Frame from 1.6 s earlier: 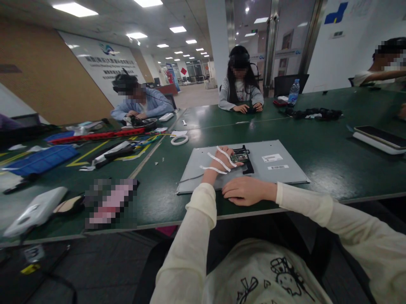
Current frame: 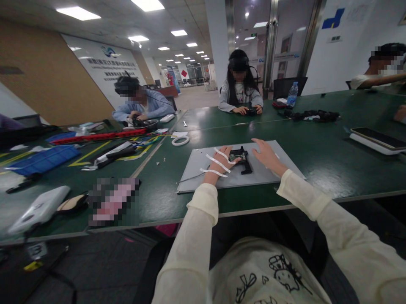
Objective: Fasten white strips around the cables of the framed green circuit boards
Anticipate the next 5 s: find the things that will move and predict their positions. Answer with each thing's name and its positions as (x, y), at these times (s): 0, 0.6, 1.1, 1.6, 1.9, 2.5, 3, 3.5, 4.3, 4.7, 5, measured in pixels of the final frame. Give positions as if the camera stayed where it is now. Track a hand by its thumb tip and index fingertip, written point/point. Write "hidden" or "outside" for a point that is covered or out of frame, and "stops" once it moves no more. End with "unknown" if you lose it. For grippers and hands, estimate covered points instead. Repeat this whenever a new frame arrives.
white strip: (218, 163) (218, 162) (217, 162) (217, 163) (231, 152) (241, 146) (243, 150) stops
white strip: (224, 155) (220, 154) (220, 153) (218, 153) (211, 153) (212, 151) (226, 144) (228, 147) stops
white strip: (214, 171) (215, 173) (215, 173) (215, 172) (211, 171) (212, 170) (223, 163) stops
left hand: (239, 159)/(233, 147) (234, 149)/(223, 134) (234, 150)/(222, 134) (230, 150)/(219, 136) (224, 148)/(211, 136) (225, 146)/(214, 135) (240, 142)/(234, 140) (242, 148)/(237, 152) (240, 149)/(235, 152) stops
right hand: (253, 149)/(251, 140) (234, 163)/(235, 170) (233, 169)/(233, 170) (233, 168)/(234, 170) (238, 156)/(238, 157) (248, 151)/(248, 153) (251, 153)/(249, 155) (252, 156)/(251, 159) (248, 155)/(250, 157) (249, 154)/(252, 155) (251, 155)/(251, 150)

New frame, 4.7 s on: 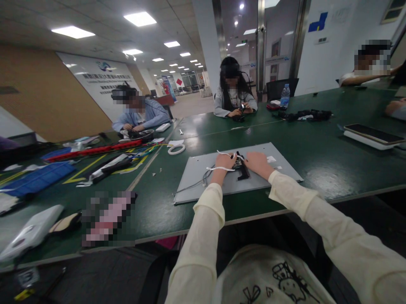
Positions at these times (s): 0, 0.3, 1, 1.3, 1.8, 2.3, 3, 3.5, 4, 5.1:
white strip: (240, 155) (239, 156) (234, 155) (233, 156) (232, 156) (233, 156) (232, 157) (231, 157) hidden hidden
white strip: (225, 154) (224, 156) (221, 158) (220, 157) (220, 157) (220, 157) (218, 157) (216, 158) (216, 156) (222, 152)
white strip: (220, 168) (219, 168) (216, 169) (215, 169) (215, 170) (214, 172) (213, 172) (212, 173) (211, 175) (209, 175)
left hand: (236, 155)/(232, 157) (237, 157)/(233, 156) (232, 159)/(229, 157) (232, 159)/(230, 157) (231, 158)/(228, 154) (231, 159)/(230, 156) (230, 159)/(229, 157) (228, 159)/(227, 157) (225, 157)/(221, 149) (217, 146)/(205, 135)
right hand: (246, 159)/(249, 159) (248, 160)/(248, 155) (240, 161)/(235, 154) (242, 163)/(237, 156) (242, 164)/(237, 160) (243, 160)/(238, 157) (243, 164)/(239, 164) (241, 165)/(237, 164) (241, 158)/(236, 158) (235, 152)/(238, 157)

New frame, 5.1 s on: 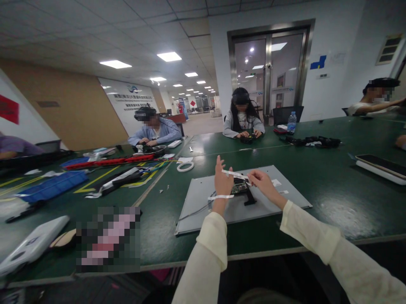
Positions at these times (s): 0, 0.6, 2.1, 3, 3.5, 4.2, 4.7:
white strip: (235, 175) (248, 187) (252, 197) (254, 197) hidden hidden hidden
white strip: (221, 197) (215, 206) (222, 214) (221, 215) (226, 195) (218, 191) (217, 191)
left hand: (231, 168)/(220, 156) (241, 185)/(239, 194) (241, 197)/(235, 199) (238, 200)/(238, 204) (240, 199)/(238, 201) (213, 206)/(217, 197) (214, 201)/(218, 195)
right hand: (248, 175)/(251, 181) (256, 184)/(259, 190) (265, 189)/(266, 187) (242, 227)/(233, 226) (240, 199)/(235, 197) (225, 199)/(225, 200) (223, 202)/(223, 203)

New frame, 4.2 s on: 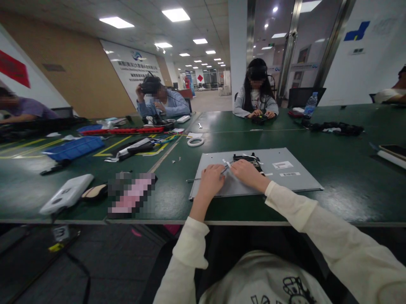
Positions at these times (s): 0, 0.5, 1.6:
left hand: (222, 176)/(226, 169) (223, 173)/(227, 168) (226, 162)/(226, 161)
right hand: (234, 172)/(234, 173) (232, 175)/(232, 175) (238, 197)/(230, 183)

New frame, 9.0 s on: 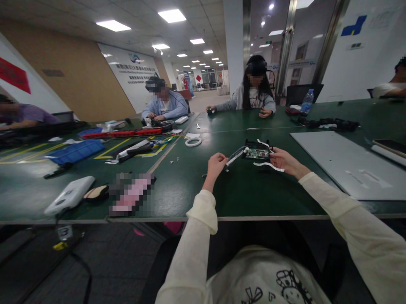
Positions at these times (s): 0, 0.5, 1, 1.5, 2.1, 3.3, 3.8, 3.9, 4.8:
gray rectangular panel: (350, 160) (350, 160) (350, 160) (350, 160) (350, 160) (350, 160) (350, 160) (351, 160) (321, 159)
black-framed green circuit board with cables: (257, 153) (256, 156) (256, 156) (257, 158) (258, 153) (255, 154) (250, 154) (249, 153) (246, 152)
white strip: (264, 144) (263, 146) (263, 145) (261, 146) (265, 144) (262, 144) (258, 146) (257, 146) (255, 144)
white strip: (268, 165) (268, 167) (269, 167) (271, 169) (269, 165) (261, 168) (257, 165) stops
white strip: (235, 157) (235, 160) (233, 159) (232, 160) (236, 154) (233, 152) (228, 153) stops
left hand: (229, 159)/(226, 160) (233, 165)/(233, 162) (231, 158)/(231, 159) (234, 159)/(230, 157) (226, 152)/(223, 145) (251, 152)/(252, 153) (246, 151)/(248, 153) (246, 151)/(248, 153) (242, 150)/(245, 150)
right hand: (271, 156)/(269, 149) (269, 157)/(267, 151) (270, 157)/(269, 151) (270, 159)/(267, 151) (271, 156)/(270, 149) (270, 152)/(267, 152) (301, 145)/(305, 141) (309, 149)/(315, 146) (281, 158)/(287, 154)

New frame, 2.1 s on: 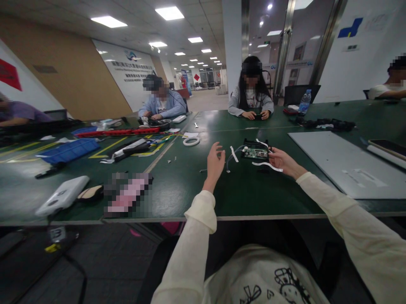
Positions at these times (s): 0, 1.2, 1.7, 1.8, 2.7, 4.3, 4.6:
gray rectangular panel: (348, 160) (348, 160) (348, 160) (347, 159) (319, 159) (255, 167) (255, 167)
black-framed green circuit board with cables: (256, 153) (253, 154) (248, 153) stops
white strip: (263, 144) (260, 144) (256, 146) stops
white strip: (267, 165) (260, 168) (255, 165) (256, 164) (253, 162) (254, 164) (259, 160)
white strip: (234, 154) (231, 151) (226, 152) (226, 153) (224, 153) (225, 156) (226, 157)
left hand: (225, 152)/(222, 145) (249, 152)/(250, 152) (244, 151)/(246, 153) (244, 150)/(246, 152) (240, 150)/(243, 150) (240, 151)/(248, 152) (239, 149)/(249, 151)
right hand: (269, 155)/(269, 149) (268, 151)/(265, 152) (299, 145)/(303, 141) (306, 149)/(312, 146) (279, 158)/(285, 154) (260, 171)/(250, 166) (273, 148)/(273, 142)

